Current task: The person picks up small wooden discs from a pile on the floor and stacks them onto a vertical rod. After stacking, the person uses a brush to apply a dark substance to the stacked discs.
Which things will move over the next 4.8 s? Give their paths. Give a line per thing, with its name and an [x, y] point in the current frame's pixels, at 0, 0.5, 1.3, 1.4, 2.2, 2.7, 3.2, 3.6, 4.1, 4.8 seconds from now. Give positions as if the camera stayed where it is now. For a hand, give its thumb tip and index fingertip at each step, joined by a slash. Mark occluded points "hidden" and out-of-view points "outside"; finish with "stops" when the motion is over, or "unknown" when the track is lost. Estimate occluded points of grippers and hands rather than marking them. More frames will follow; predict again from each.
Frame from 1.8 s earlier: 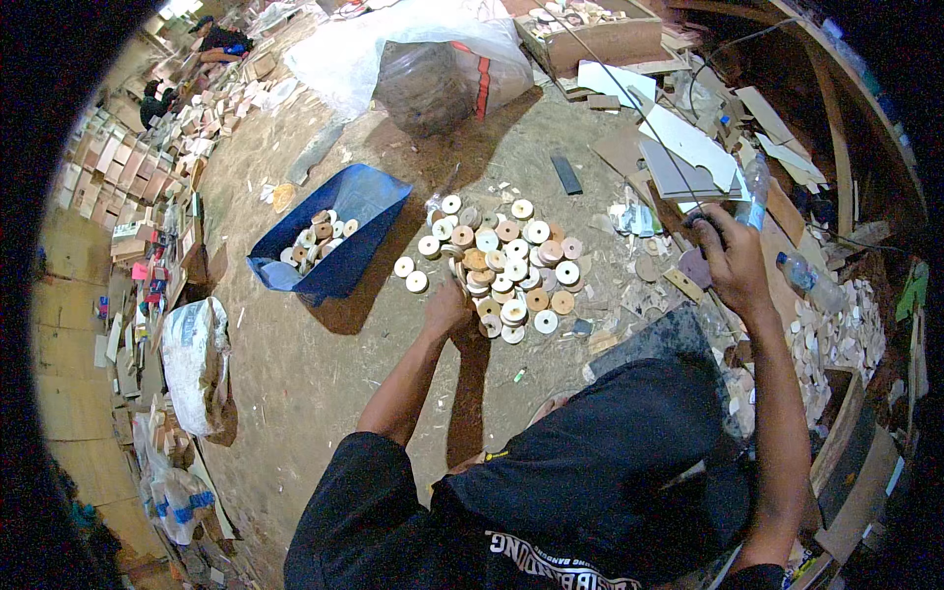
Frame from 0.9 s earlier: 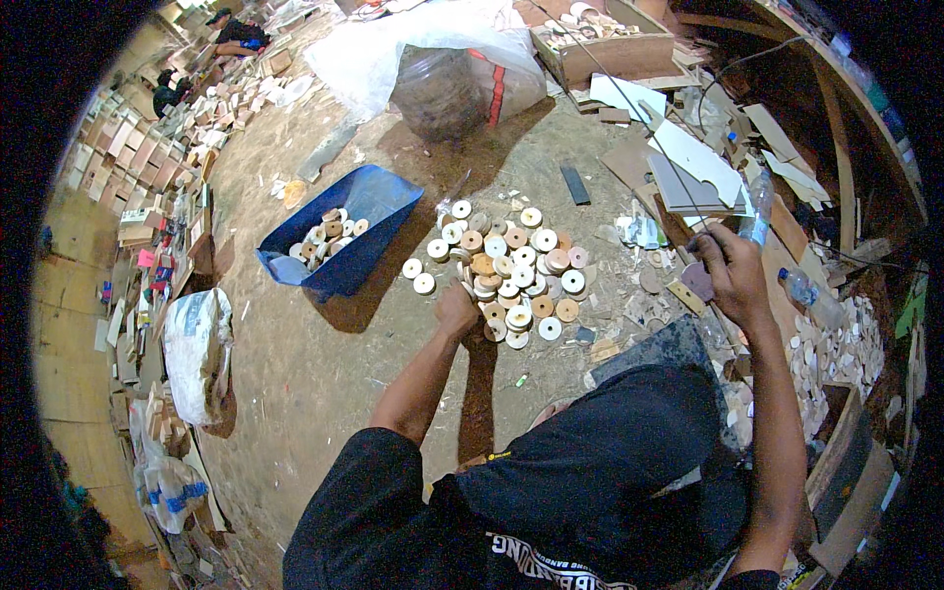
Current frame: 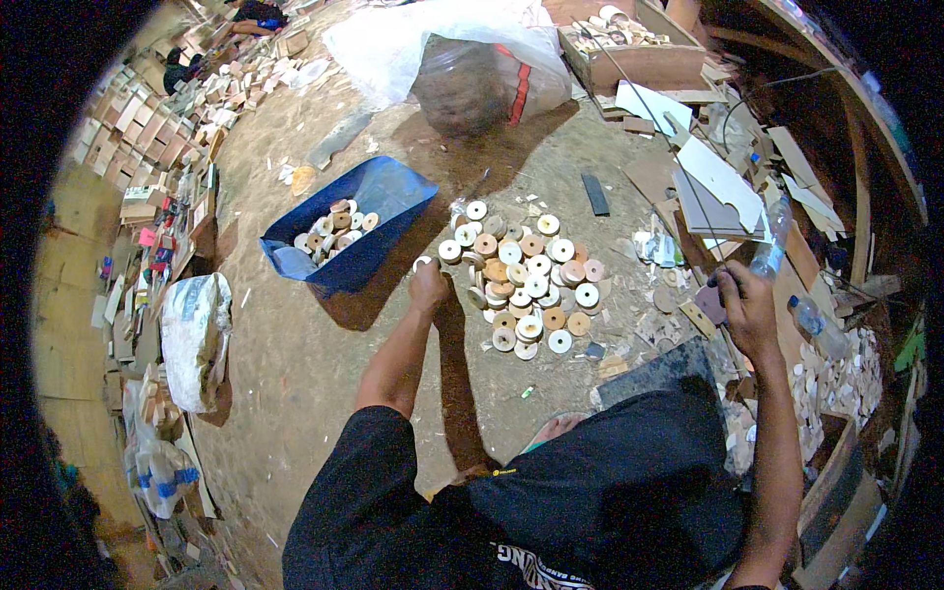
long thin metal wire rod: [695, 199] [688, 196] [681, 228] [682, 231] [691, 226] [710, 170] [657, 217] [597, 275] [590, 286] [574, 290]
stack of wooden discs: [425, 265] [426, 269] [423, 264] [422, 264] [423, 265] [425, 265] [432, 270] [385, 221] [372, 235] [464, 258]
left hand: [437, 277]/[437, 271] [453, 280]/[437, 262] [446, 276]/[445, 272] [445, 277]/[445, 272] [448, 277]/[448, 270] [447, 277]/[448, 271] [451, 279]/[446, 263] [391, 232]/[391, 199] [371, 247]/[377, 202] [471, 288]/[487, 238]
right hand: [721, 275]/[719, 282] [722, 273]/[717, 273] [715, 276]/[709, 275] [713, 276]/[708, 276] [719, 279]/[712, 276] [732, 285]/[743, 238] [707, 299]/[687, 260] [665, 316]/[639, 289] [667, 329]/[636, 304] [648, 335]/[623, 314]

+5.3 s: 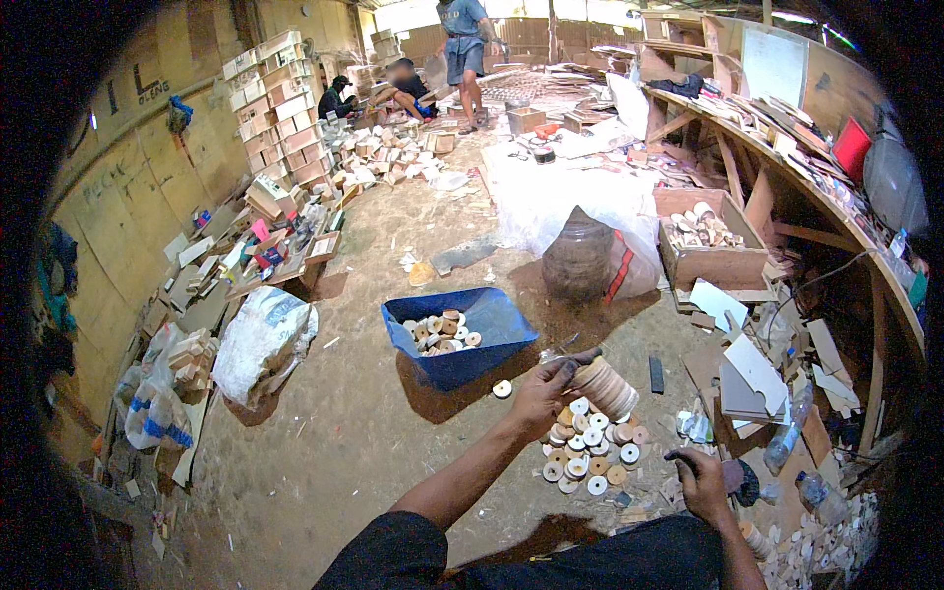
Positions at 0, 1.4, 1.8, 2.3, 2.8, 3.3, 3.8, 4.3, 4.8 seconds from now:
long thin metal wire rod: [653, 440] [818, 468] [822, 473] [831, 484] [833, 493] [739, 386] [655, 429] [640, 438] [633, 445]
stack of wooden discs: [605, 388] [779, 497] [786, 499] [794, 507] [794, 513] [785, 520] [773, 528] [755, 540] [751, 541]
stack of wooden discs: hidden hidden [532, 370] [564, 370] [570, 376] [569, 352] [561, 345] [573, 375] [570, 384]
left hand: [576, 367]/[590, 361] [520, 391]/[520, 374] [534, 405]/[530, 381] [566, 385]/[568, 372] [572, 391]/[575, 378] [574, 353]/[574, 338] [556, 351]/[568, 322] [579, 403]/[591, 375] [585, 378]/[585, 372]
right hand: [680, 464]/[673, 458] [872, 414]/[877, 400] [879, 420]/[877, 413] [887, 455]/[898, 425] [887, 473]/[898, 440] [763, 441]/[755, 406] [696, 465]/[679, 440] [683, 480]/[666, 454] [677, 483]/[662, 458]

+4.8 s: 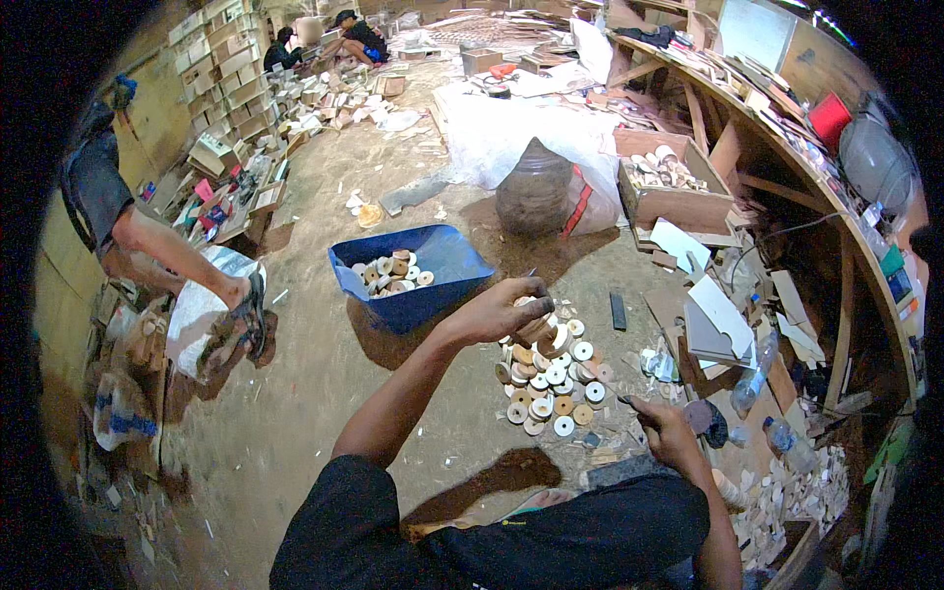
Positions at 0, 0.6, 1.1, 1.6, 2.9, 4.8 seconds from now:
stack of wooden discs: [731, 485] [726, 486] [727, 490] [725, 488] [727, 495] [747, 465]
stack of wooden discs: [533, 319] [541, 322] [540, 320] [552, 323] [560, 324] [784, 454]
left hand: [548, 312]/[548, 306] [545, 290]/[547, 302] [546, 286]/[548, 286] [556, 287]/[552, 291] [564, 289]/[559, 290] [491, 321]/[492, 314]
right hand: [650, 424]/[632, 397] [650, 424]/[634, 400] [651, 424]/[635, 398] [650, 423]/[636, 398] [652, 426]/[639, 396] [861, 399]/[864, 390]

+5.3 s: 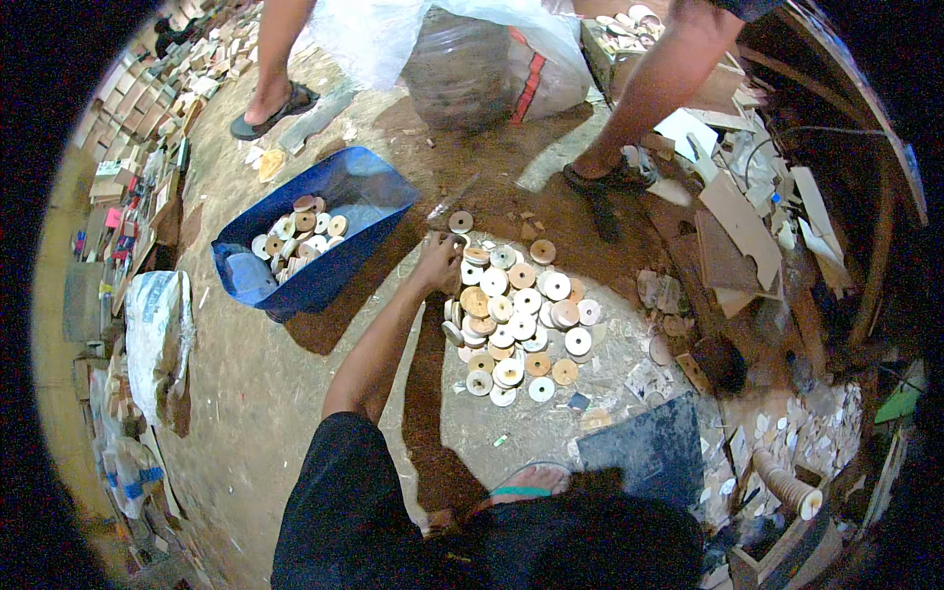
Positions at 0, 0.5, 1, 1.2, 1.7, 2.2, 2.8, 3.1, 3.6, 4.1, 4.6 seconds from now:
long thin metal wire rod: hidden hidden hidden hidden [824, 506] [822, 509] [824, 508] [823, 506] [820, 503] [820, 496] [818, 482]
stack of wooden discs: [807, 471] [802, 490] [797, 487] [796, 488] [794, 488] [793, 490] [793, 489] [792, 488] [791, 487] [790, 485] [793, 479]
stack of wooden discs: [454, 251] [449, 276] [454, 267] [460, 253] [475, 246] [483, 251] [479, 261] stops
left hand: [458, 260]/[457, 236] [453, 280]/[446, 263] [467, 278]/[455, 255] [465, 261]/[449, 236] [484, 260]/[473, 227] [479, 269]/[487, 244] [478, 275]/[490, 260] [482, 270]/[489, 254] stops

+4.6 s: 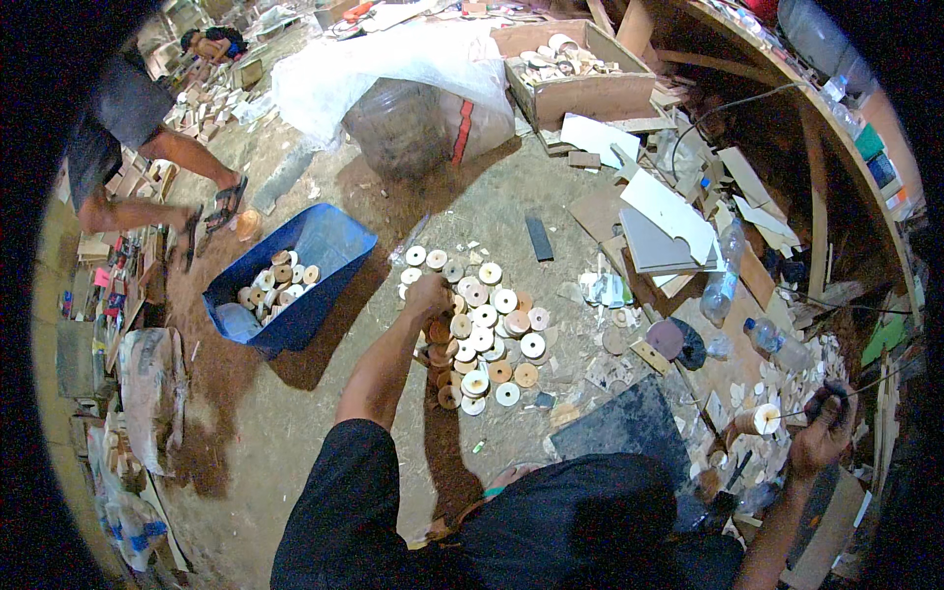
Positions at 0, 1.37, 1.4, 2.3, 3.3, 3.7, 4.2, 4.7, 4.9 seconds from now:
long thin metal wire rod: [792, 414] [536, 366] [535, 366] [532, 375] [523, 381] [532, 375] [529, 385] stops
stack of wooden discs: [745, 422] [736, 444] [736, 443] [735, 450] [741, 465] [737, 468] [745, 464] stops
stack of wooden discs: [764, 419] [704, 433] [701, 432] [692, 440] [701, 452] stops
stack of wooden discs: [443, 292] [402, 316] [401, 316] [393, 333] [407, 343] [408, 342] [398, 346] [398, 338] [408, 350]
left hand: [446, 298]/[446, 291] [405, 346]/[429, 300] [404, 348]/[429, 302] [400, 339]/[417, 318] [424, 353]/[441, 332] [408, 358]/[432, 326] [384, 360]/[418, 317] [414, 359]/[432, 328] [429, 367]/[449, 338]
right hand: [835, 397]/[832, 386] [598, 400]/[587, 386] [598, 401]/[587, 388] [588, 413]/[579, 391] [587, 420]/[576, 401] [591, 420]/[578, 395] [589, 424]/[574, 401] [574, 426]/[565, 399] [579, 420]/[567, 394]

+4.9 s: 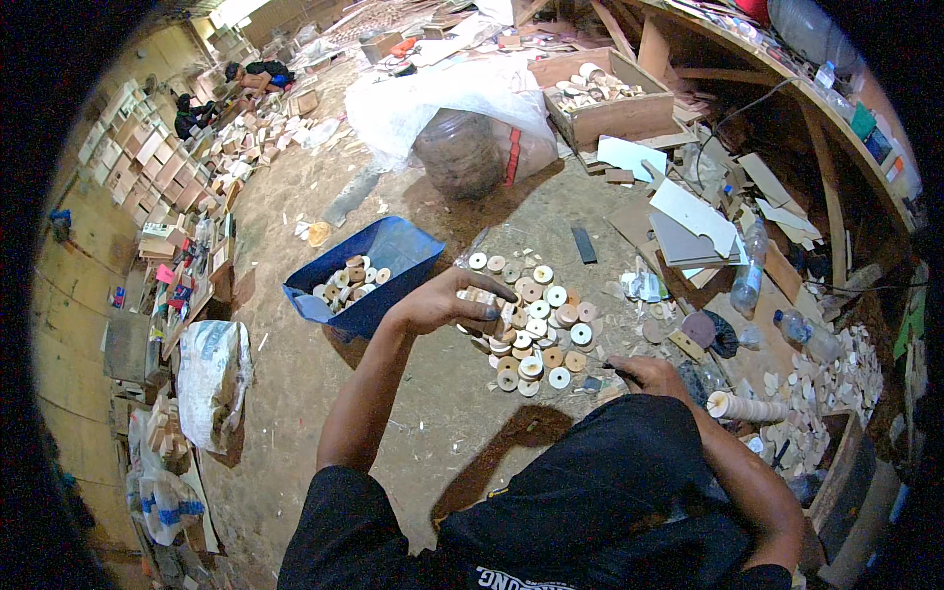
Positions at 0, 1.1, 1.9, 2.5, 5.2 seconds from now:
long thin metal wire rod: [575, 348] [604, 349] [602, 292] [732, 275] hidden
stack of wooden discs: [769, 413] [767, 414] [760, 388] [753, 364] hidden
stack of wooden discs: [730, 406] [727, 406] [737, 378] [744, 351] hidden
stack of wooden discs: [481, 308] [555, 315] [627, 323] [734, 334] hidden
left hand: [498, 320]/[512, 302] [479, 252]/[520, 251] [585, 272]/[585, 266] [484, 275]/[482, 268] [488, 267]/[485, 253]
right hand: [620, 381]/[609, 359] [626, 369]/[621, 350] [670, 313]/[666, 297] [740, 251]/[745, 232] unknown

